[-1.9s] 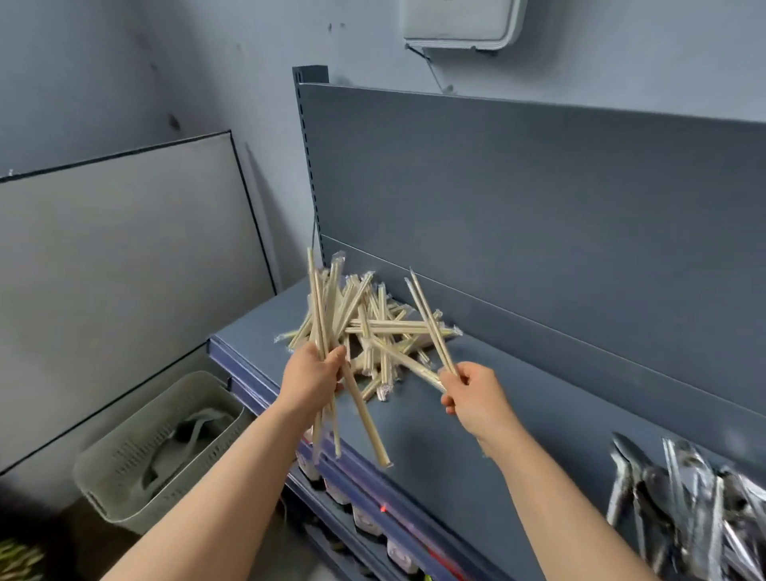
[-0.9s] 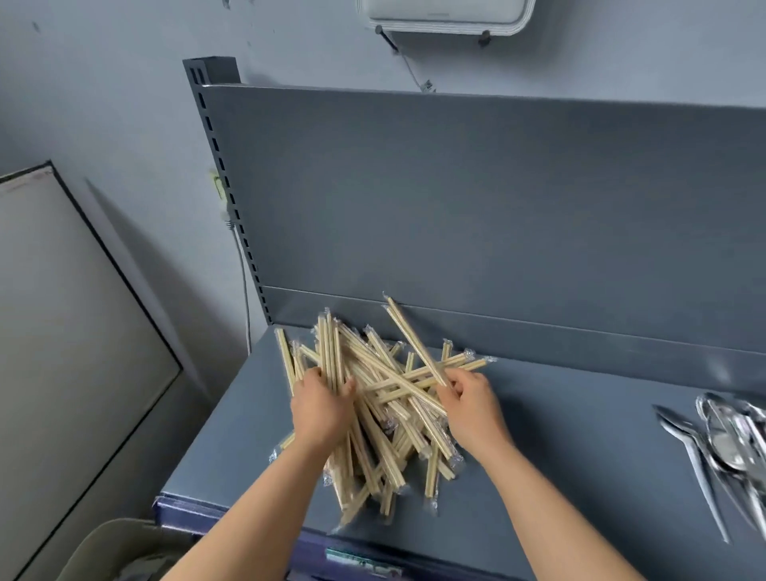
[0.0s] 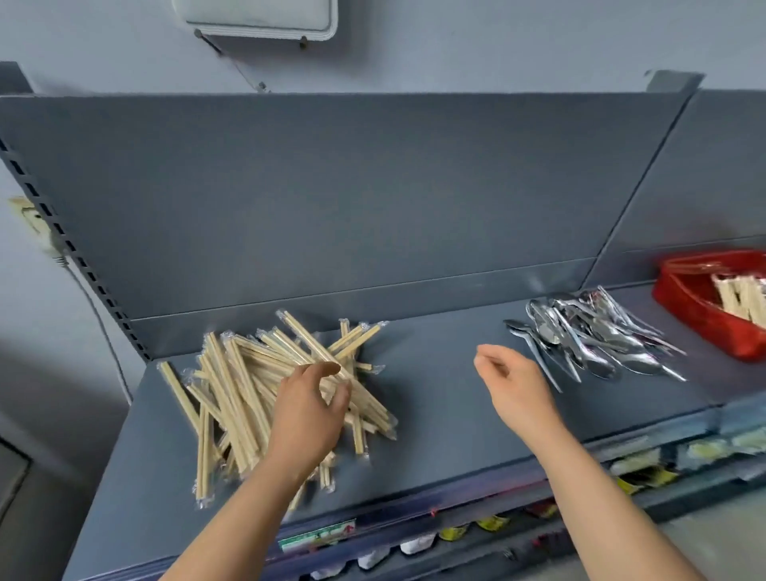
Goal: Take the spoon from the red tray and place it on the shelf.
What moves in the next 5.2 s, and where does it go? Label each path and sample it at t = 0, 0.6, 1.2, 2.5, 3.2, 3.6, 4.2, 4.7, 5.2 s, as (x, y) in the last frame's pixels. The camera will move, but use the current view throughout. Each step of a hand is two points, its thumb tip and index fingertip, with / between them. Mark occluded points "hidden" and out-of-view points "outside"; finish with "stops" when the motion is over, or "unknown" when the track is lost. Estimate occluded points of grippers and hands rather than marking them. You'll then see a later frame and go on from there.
left hand: (345, 378)/(340, 365) (717, 371)/(707, 363) outside/(764, 292) outside/(759, 300) outside outside outside outside outside
right hand: (479, 360)/(475, 351) outside outside outside outside outside outside outside outside

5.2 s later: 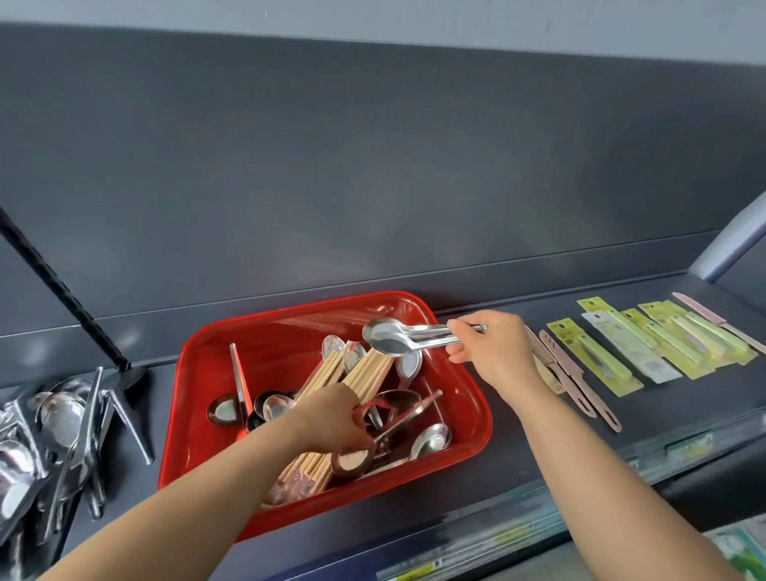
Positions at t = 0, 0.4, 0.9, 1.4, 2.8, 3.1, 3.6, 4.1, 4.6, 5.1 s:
bunch of metal spoons: (419, 335) (319, 290) (39, 370) (12, 410) (29, 422) stops
bunch of metal spoons: (377, 431) (256, 372) outside outside hidden hidden hidden hidden hidden hidden
bunch of wrapped chopsticks: (317, 389) (317, 389) (317, 389) (317, 389) (287, 422) (278, 393) (289, 405) (281, 405) (289, 400) (307, 402)
bunch of wrapped chopsticks: hidden hidden hidden (294, 418) (353, 417) (368, 403) (358, 394) (372, 386) (382, 382) (380, 383)
left hand: (366, 437)/(352, 434) (258, 381)/(244, 392) outside outside (318, 398)/(310, 384) (304, 357)/(295, 370) (315, 388)/(306, 385) (319, 380)/(309, 378) (328, 398)/(314, 384) (333, 394)/(322, 392)
right hand: (451, 322)/(450, 327) (365, 279)/(362, 286) (103, 343)/(110, 355) (78, 387)/(81, 412) (365, 386)/(377, 392) (381, 378)/(380, 374) (353, 378)/(366, 377) (374, 352)/(379, 358) (384, 351)/(383, 356) (380, 352)/(377, 355)

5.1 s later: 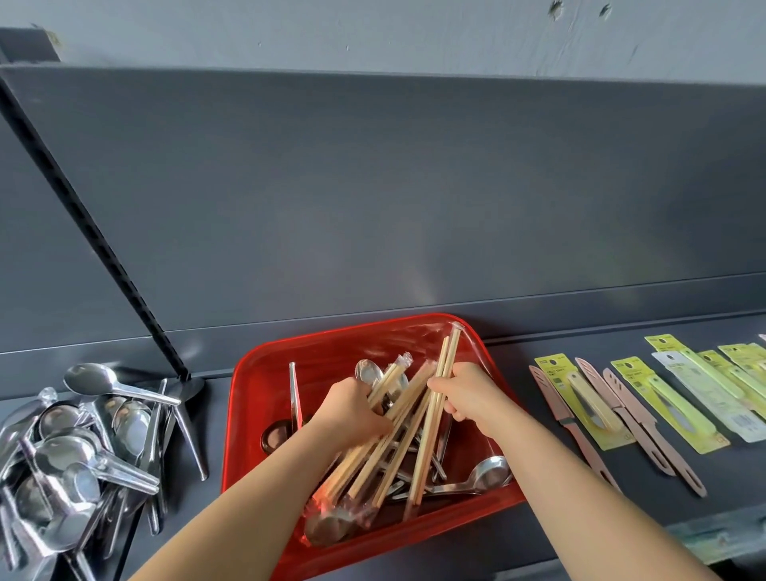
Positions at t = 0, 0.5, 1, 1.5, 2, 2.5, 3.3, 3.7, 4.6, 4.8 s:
bunch of wrapped chopsticks: (359, 431) (156, 378) outside outside outside outside hidden hidden hidden hidden
bunch of wrapped chopsticks: (433, 417) (300, 341) outside outside outside outside stops
bunch of wrapped chopsticks: hidden hidden hidden hidden hidden hidden hidden outside (357, 430) (345, 435)
left hand: (384, 424)/(372, 420) (185, 327)/(182, 340) outside outside outside outside outside outside (371, 428)/(364, 417) (362, 422)/(356, 420)
right hand: (433, 383)/(430, 385) (298, 296)/(305, 319) outside outside outside outside outside outside (427, 424)/(437, 439) (413, 413)/(429, 434)

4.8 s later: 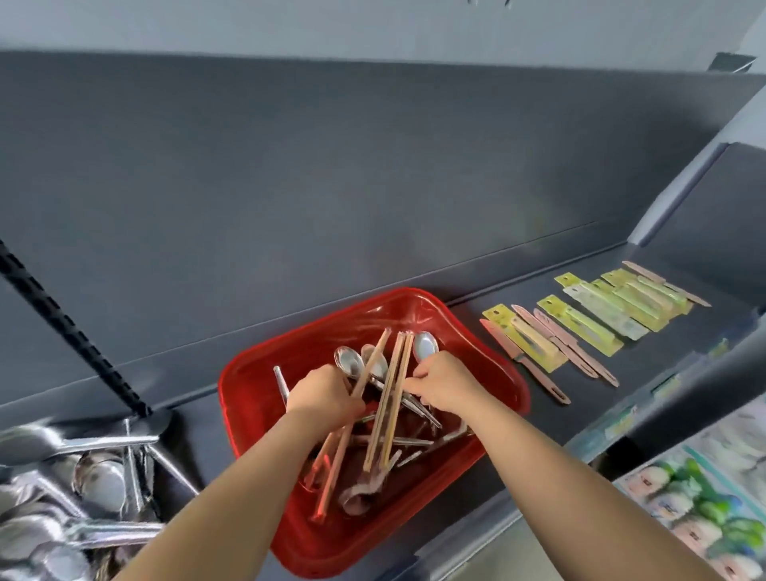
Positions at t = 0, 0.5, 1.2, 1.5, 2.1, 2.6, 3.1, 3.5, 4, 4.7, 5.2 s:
bunch of wrapped chopsticks: (347, 419) (338, 405) (259, 381) outside hidden hidden hidden hidden hidden hidden hidden
bunch of wrapped chopsticks: (390, 401) (377, 400) (362, 341) (159, 429) hidden hidden hidden hidden hidden hidden hidden
left hand: (357, 403)/(350, 404) (338, 381)/(332, 395) (255, 365)/(269, 377) outside unknown
right hand: (402, 382)/(419, 396) (378, 373)/(393, 352) (352, 308)/(358, 326) (139, 372)/(168, 396) outside unknown

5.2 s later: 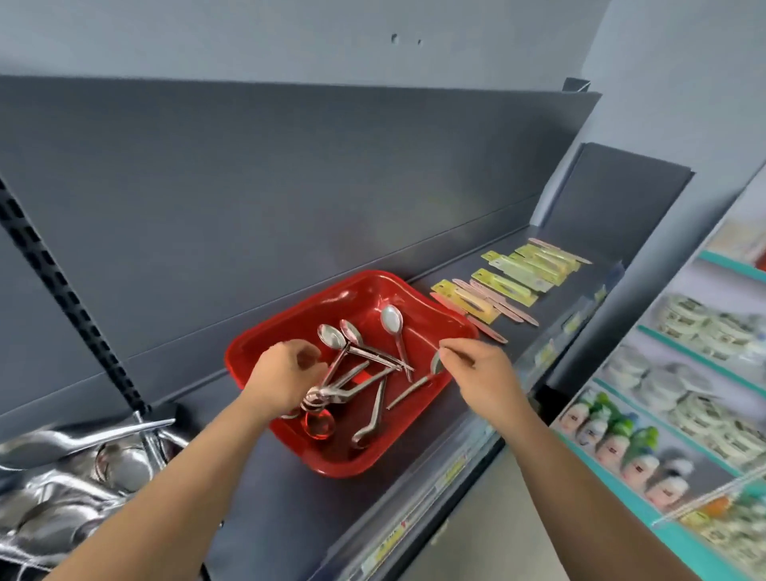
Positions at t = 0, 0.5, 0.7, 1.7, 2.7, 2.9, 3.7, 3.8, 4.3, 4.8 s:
bunch of metal spoons: (317, 389) (317, 384) (305, 373) (324, 380) (251, 345) (245, 347) outside outside outside hidden
bunch of metal spoons: (357, 345) (360, 345) (358, 348) (383, 318) (352, 342) (339, 309) (98, 451) (87, 460) (85, 475) hidden
left hand: (323, 365)/(318, 359) (324, 373)/(321, 367) (311, 359)/(309, 360) (349, 368)/(333, 367) (244, 313)/(262, 333) (237, 306)/(262, 328) outside outside outside (106, 400)/(106, 383)
right hand: (441, 349)/(435, 340) (385, 347)/(390, 343) (373, 356)/(377, 348) (393, 331)/(401, 331) (364, 359)/(373, 347) (353, 324)/(366, 318) (122, 464)/(136, 458) (117, 465)/(130, 461) (117, 468)/(110, 466) (260, 361)/(257, 338)

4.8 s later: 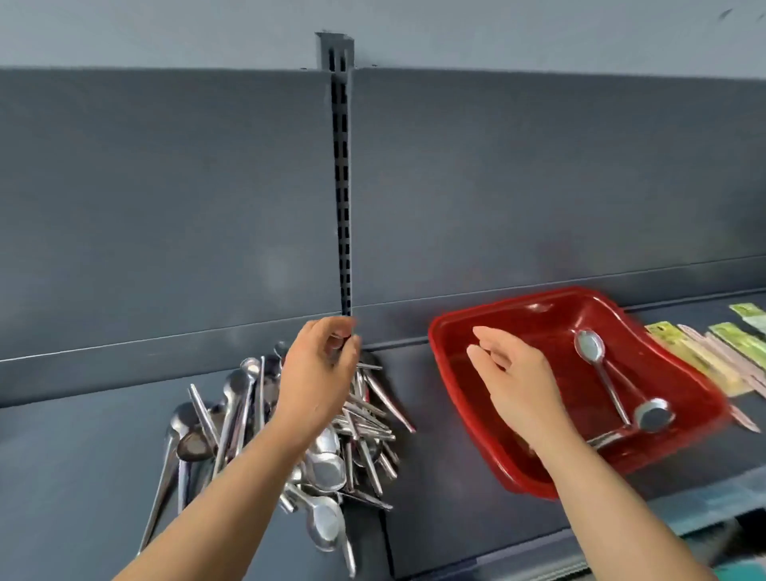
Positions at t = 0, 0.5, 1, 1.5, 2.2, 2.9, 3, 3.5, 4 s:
metal spoon: (530, 419) (530, 419) (530, 419) (530, 419) (532, 381) (474, 384) (464, 384) (457, 387) (347, 396)
bunch of metal spoons: hidden hidden hidden (590, 360) (578, 359) (552, 371) (548, 387) (521, 402) (442, 334)
red plastic tray: (574, 386) (525, 398) (525, 408) (530, 407) (540, 398) stops
left hand: (354, 338)/(356, 324) (597, 402)/(589, 386) (591, 406)/(586, 390) (551, 358)/(571, 347) (522, 383)/(519, 376) (466, 364)/(460, 365) (461, 369)/(447, 362) (464, 365)/(439, 360) (333, 345)/(338, 373)
right hand: (470, 348)/(469, 326) (655, 393)/(655, 375) (661, 393)/(660, 375) (651, 378)/(638, 361) (570, 339)/(560, 340) (541, 367)/(551, 375) (525, 368)/(527, 376) (494, 390)/(507, 390) (423, 303)/(440, 319)

